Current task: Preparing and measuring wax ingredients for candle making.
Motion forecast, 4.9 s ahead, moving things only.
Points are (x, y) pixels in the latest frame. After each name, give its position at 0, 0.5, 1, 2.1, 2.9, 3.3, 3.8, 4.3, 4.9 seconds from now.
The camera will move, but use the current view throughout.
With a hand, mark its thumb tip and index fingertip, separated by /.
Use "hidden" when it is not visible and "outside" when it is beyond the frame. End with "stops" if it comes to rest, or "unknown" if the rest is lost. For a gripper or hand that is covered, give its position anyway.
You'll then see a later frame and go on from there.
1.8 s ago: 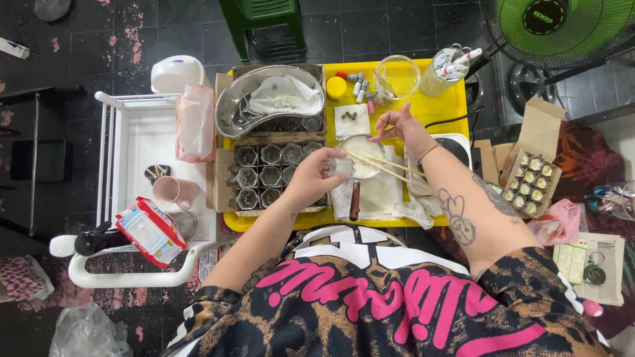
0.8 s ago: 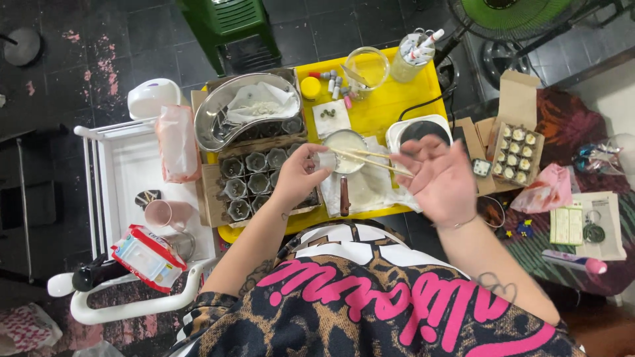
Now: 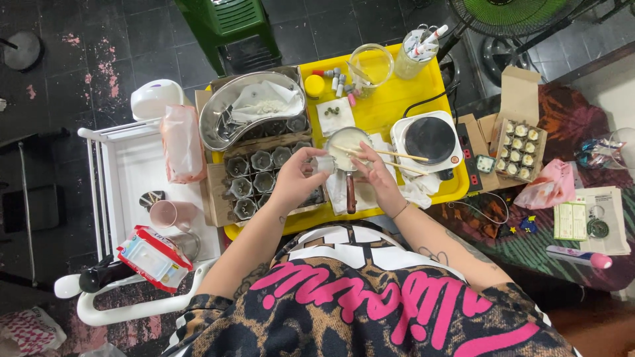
small clear faceted glass: (322, 165) (329, 161) (333, 163) (336, 162) (337, 163) (330, 161) (320, 158) (321, 159) (327, 156)
left hand: (328, 175)/(325, 155) (333, 170)/(330, 151) (336, 175)/(329, 154) (335, 177)/(335, 165) (337, 180)/(339, 162) (335, 171)/(330, 151) (327, 167)/(317, 149) stops
right hand: (374, 171)/(358, 153) (392, 177)/(378, 162) (380, 173)/(373, 148) (386, 160)/(376, 136) (372, 172)/(379, 135) (392, 154)/(389, 134) (366, 192)/(363, 192) (367, 195)/(362, 189) (346, 194)/(360, 168)

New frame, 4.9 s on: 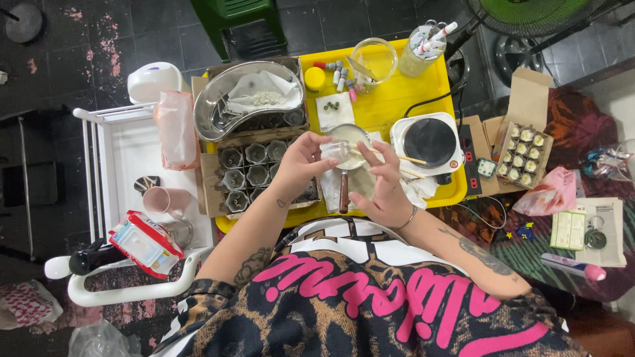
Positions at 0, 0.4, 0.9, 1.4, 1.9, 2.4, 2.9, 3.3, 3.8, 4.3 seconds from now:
right hand: (352, 193)/(369, 167) (345, 195)/(355, 177) (370, 174)/(390, 140) (364, 192)/(382, 165) (364, 194)/(363, 169) (368, 194)/(348, 179) (388, 192)/(402, 143) (377, 178)/(370, 153) (372, 181)/(375, 152) (440, 154)/(419, 141)

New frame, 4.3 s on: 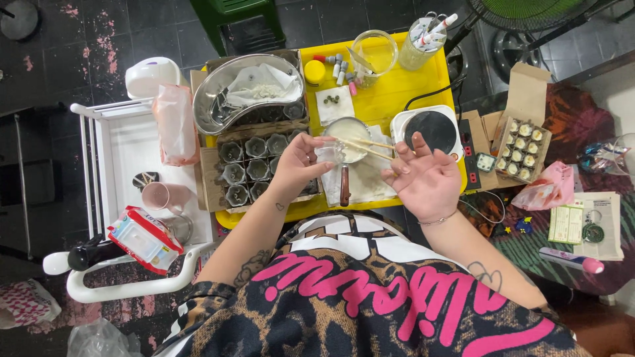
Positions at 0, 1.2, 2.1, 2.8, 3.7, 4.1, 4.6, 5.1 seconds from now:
small clear faceted glass: (329, 154) (301, 162) (329, 152) (323, 151) (339, 153) stops
left hand: (329, 166)/(318, 147) (296, 167)/(296, 147) (336, 166)/(324, 150) (331, 166)/(318, 152) (345, 167)/(334, 151) stops
right hand: (439, 151)/(417, 138) (379, 184)/(384, 151) (431, 139)/(389, 136) (359, 152)/(357, 181) (400, 165)/(378, 141) (395, 172)/(385, 139) (382, 188)/(380, 151) (378, 191)/(375, 154)

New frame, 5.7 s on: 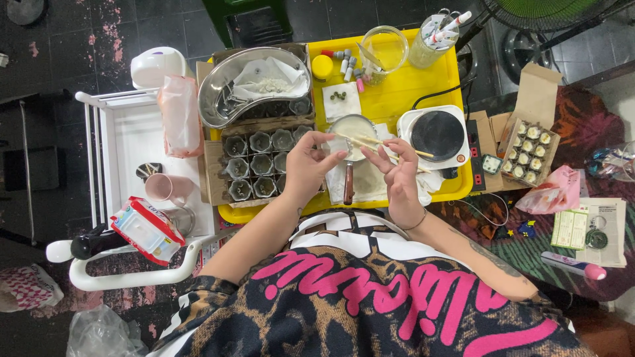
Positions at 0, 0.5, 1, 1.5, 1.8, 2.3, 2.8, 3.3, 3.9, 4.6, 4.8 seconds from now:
small clear faceted glass: (336, 148) (339, 148) (340, 147) (346, 153) (344, 153) (342, 155) (345, 156) (340, 153) (333, 150) (303, 181) (307, 182)
left hand: (344, 154)/(334, 140) (345, 152)/(337, 138) (347, 153)/(339, 138) (354, 164)/(345, 143) (350, 163)/(342, 142) (349, 169)/(342, 153) (351, 170)/(342, 149) (345, 166)/(336, 146) (327, 149)/(329, 135) (313, 192)/(308, 172) (319, 194)/(309, 171)
right hand: (398, 184)/(393, 145) (380, 186)/(379, 142) (416, 164)/(407, 135) (398, 172)/(388, 134) (418, 151)/(394, 129) (425, 149)/(394, 127) (406, 167)/(393, 129) (437, 147)/(400, 126) (436, 152)/(401, 131) (370, 175)/(372, 157) (371, 173)/(371, 152)

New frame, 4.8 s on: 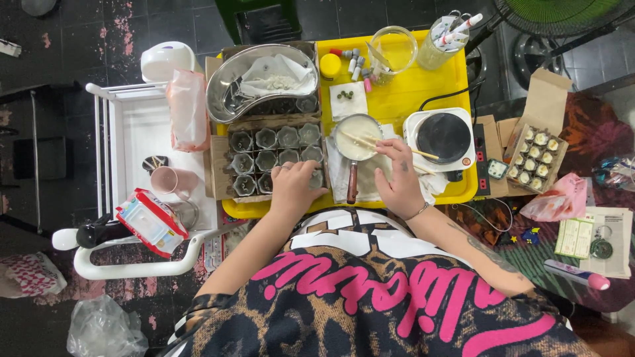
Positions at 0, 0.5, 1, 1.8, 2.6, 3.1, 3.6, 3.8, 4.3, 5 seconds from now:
small clear faceted glass: (288, 137) (288, 137) (288, 137) (288, 137) (293, 132) (293, 132) (313, 134) (328, 136) (356, 142) (355, 150)
left hand: (325, 192)/(316, 167) (331, 189)/(317, 168) (313, 173)/(303, 154) (303, 146)/(278, 131) (297, 142)/(278, 135) (301, 146)/(281, 137) (308, 137)/(311, 136) (320, 136)/(328, 134) (354, 159)/(344, 137) (356, 167)/(346, 141)
right hand: (378, 171)/(380, 150) (376, 180)/(375, 154) (376, 181)/(354, 164) (392, 190)/(399, 155) (397, 191)/(400, 156) (398, 191)/(398, 154) (398, 184)/(401, 146) (391, 184)/(397, 140) (387, 182)/(396, 125) (379, 183)/(397, 127)

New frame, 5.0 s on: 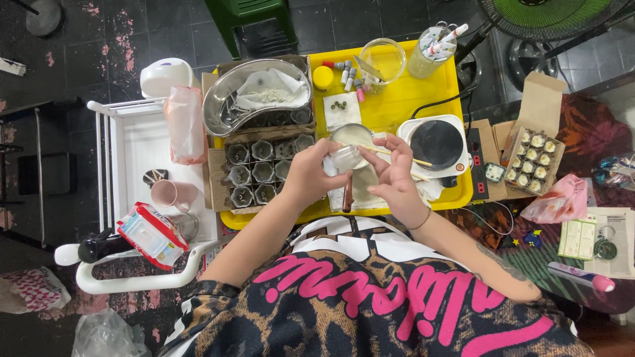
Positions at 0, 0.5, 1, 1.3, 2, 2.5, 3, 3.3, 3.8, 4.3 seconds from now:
small clear faceted glass: (342, 160) (344, 158) (338, 150) (329, 142) (325, 145) (325, 147) (341, 161) (335, 154) stops
left hand: (350, 175)/(339, 150) (345, 170)/(339, 152) (338, 152)/(335, 145) (333, 146)/(326, 140) (330, 151)/(322, 146) (331, 155)/(321, 149) (346, 176)/(337, 152) (341, 170)/(329, 150) stops
right hand: (373, 191)/(387, 135) (370, 191)/(387, 143) (366, 192)/(380, 175) (371, 190)/(399, 148) (373, 191)/(350, 178) (387, 187)/(397, 150) (387, 182)/(402, 129) (373, 187)/(385, 139) (364, 196)/(367, 155) (395, 188)/(408, 146)

